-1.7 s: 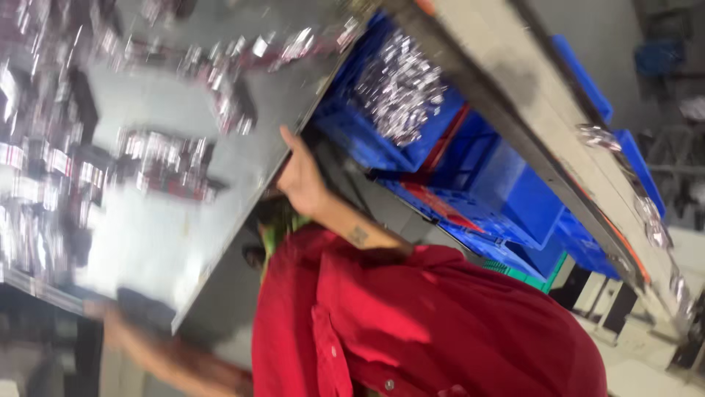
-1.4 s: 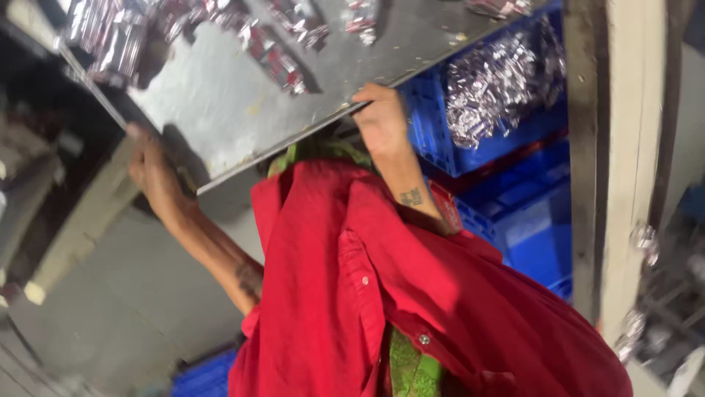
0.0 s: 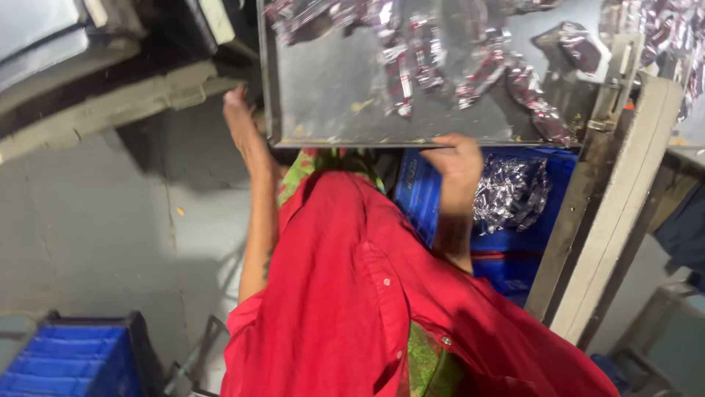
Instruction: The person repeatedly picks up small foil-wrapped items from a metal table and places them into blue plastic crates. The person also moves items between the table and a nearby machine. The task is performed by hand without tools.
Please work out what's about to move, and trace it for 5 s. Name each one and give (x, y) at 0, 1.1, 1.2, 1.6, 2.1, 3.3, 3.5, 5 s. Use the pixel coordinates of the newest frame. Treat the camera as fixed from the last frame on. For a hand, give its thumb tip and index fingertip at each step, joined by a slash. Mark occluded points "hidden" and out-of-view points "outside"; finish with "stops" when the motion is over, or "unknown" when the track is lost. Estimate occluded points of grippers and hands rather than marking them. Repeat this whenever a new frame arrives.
large metal tray: (441, 61) outside outside outside outside outside outside outside
left hand: (232, 108)/(243, 93) (295, 110)/(308, 96) (294, 105)/(311, 90) (286, 96)/(308, 80) (293, 104)/(309, 85) (244, 120)/(254, 119) (217, 81)/(223, 77) (145, 120)/(130, 115)
right hand: (432, 151)/(435, 144) (469, 129)/(455, 133) (451, 164)/(441, 146) (454, 151)/(440, 138) (443, 162)/(441, 142) (435, 137)/(437, 131) (436, 133)/(451, 129) (391, 75)/(431, 38)

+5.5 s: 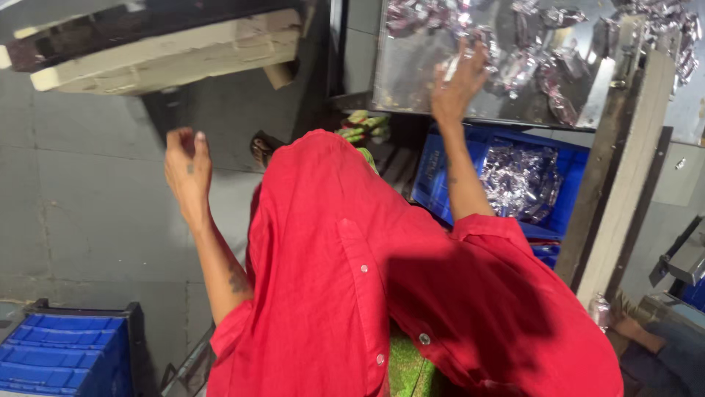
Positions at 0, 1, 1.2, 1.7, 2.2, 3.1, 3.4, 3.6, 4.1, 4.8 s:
large metal tray: (518, 44) (518, 44) (518, 44) (518, 44) outside outside outside outside outside outside
left hand: (202, 135)/(189, 132) (138, 218)/(134, 218) (115, 199)/(106, 195) (280, 56)/(276, 44) (354, 12)/(347, 20) (346, 45)/(333, 66) (379, 51)/(373, 79) (381, 50)/(374, 80) (429, 49)/(416, 49) (264, 3)/(269, 25)
right hand: (440, 62)/(468, 35) (451, 66)/(485, 46) (450, 66)/(483, 48) (468, 75)/(502, 75) (491, 125)/(490, 126) (525, 132)/(508, 130) (526, 138)/(519, 129) (507, 139)/(517, 142) (460, 78)/(478, 65) (506, 80)/(542, 82)

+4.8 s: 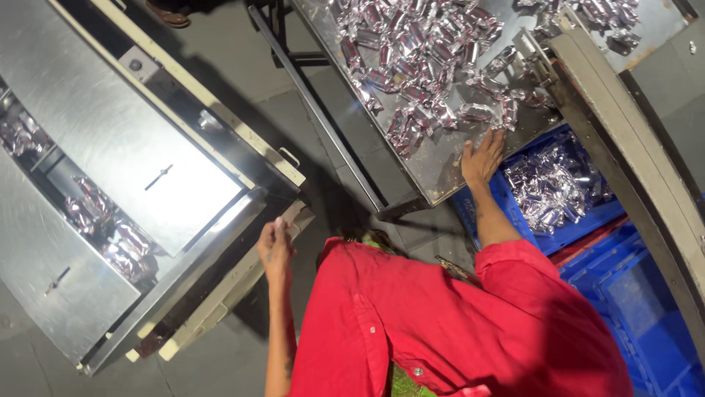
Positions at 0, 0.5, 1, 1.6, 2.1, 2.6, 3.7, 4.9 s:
small foil-wrapped packet: hidden hidden hidden hidden hidden hidden (464, 153) (450, 155)
left hand: (279, 220)/(289, 228) (312, 179)/(310, 189) (412, 167)/(413, 129) (386, 153)/(398, 132) (392, 161)/(407, 133) (399, 155)/(413, 128) (394, 163)/(405, 147) (396, 159)/(407, 130)
right hand: (467, 136)/(494, 119) (470, 140)/(491, 123) (466, 146)/(490, 122) (465, 153)/(491, 124) (463, 156)/(486, 129) (467, 153)/(484, 128) (460, 154)/(473, 133) (452, 153)/(473, 129)

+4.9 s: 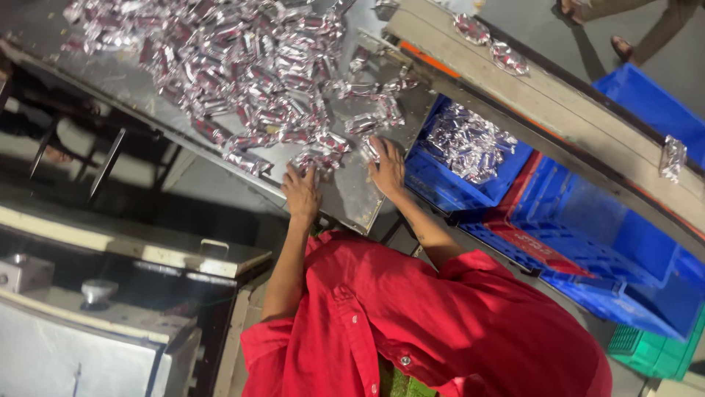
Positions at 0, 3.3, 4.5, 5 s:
small foil-wrapped packet: (371, 149) (353, 120) stops
left hand: (319, 190)/(313, 160) (298, 386)/(291, 395) outside (288, 391)/(292, 391)

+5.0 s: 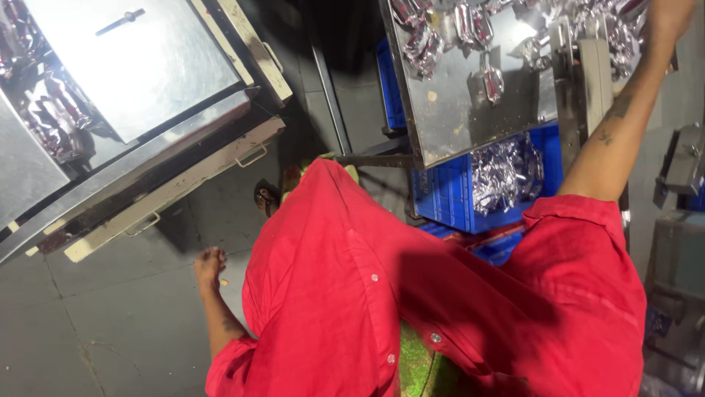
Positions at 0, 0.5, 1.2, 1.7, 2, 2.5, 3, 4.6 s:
strip of joined foil packets: hidden (592, 41) (507, 41) (511, 39) (457, 63) (448, 58) (443, 55) (506, 114)
left hand: (219, 235)/(220, 238) (228, 221)/(231, 223) (237, 210)/(236, 210) (231, 200)/(230, 202) (222, 191)/(221, 192) outside outside (359, 151)/(361, 134)
right hand: outside (584, 23)/(629, 6) (505, 54)/(532, 27) (508, 54)/(532, 35) (455, 84)/(468, 66) (441, 83)/(454, 67) (434, 83)/(447, 71) (517, 115)/(519, 115)

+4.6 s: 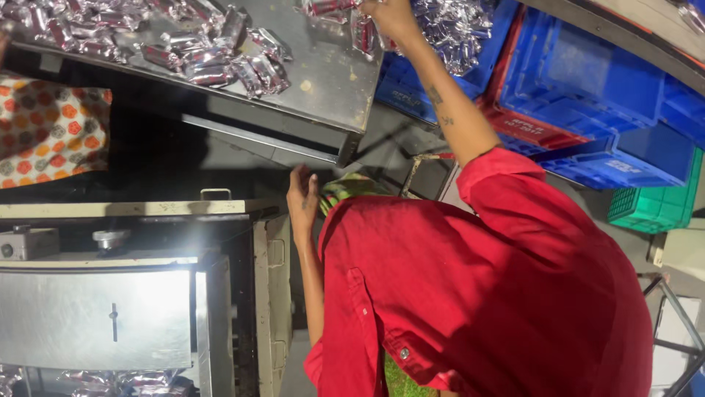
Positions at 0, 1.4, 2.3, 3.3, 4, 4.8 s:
large metal tray: (220, 50) (220, 50) (285, 67) (311, 26) (282, 23) (271, 35)
strip of joined foil packets: (355, 17) (397, 89) hidden hidden hidden hidden
left hand: (313, 173)/(302, 161) (336, 70)/(339, 61) (332, 125)/(316, 134) (343, 140)/(328, 143) (334, 145)/(315, 142) (313, 160)/(299, 151)
right hand: (360, 7)/(364, 2) (423, 101)/(416, 98) (412, 1)/(397, 24) outside/(378, 12) (375, 7)/(383, 30) (352, 42)/(355, 55)

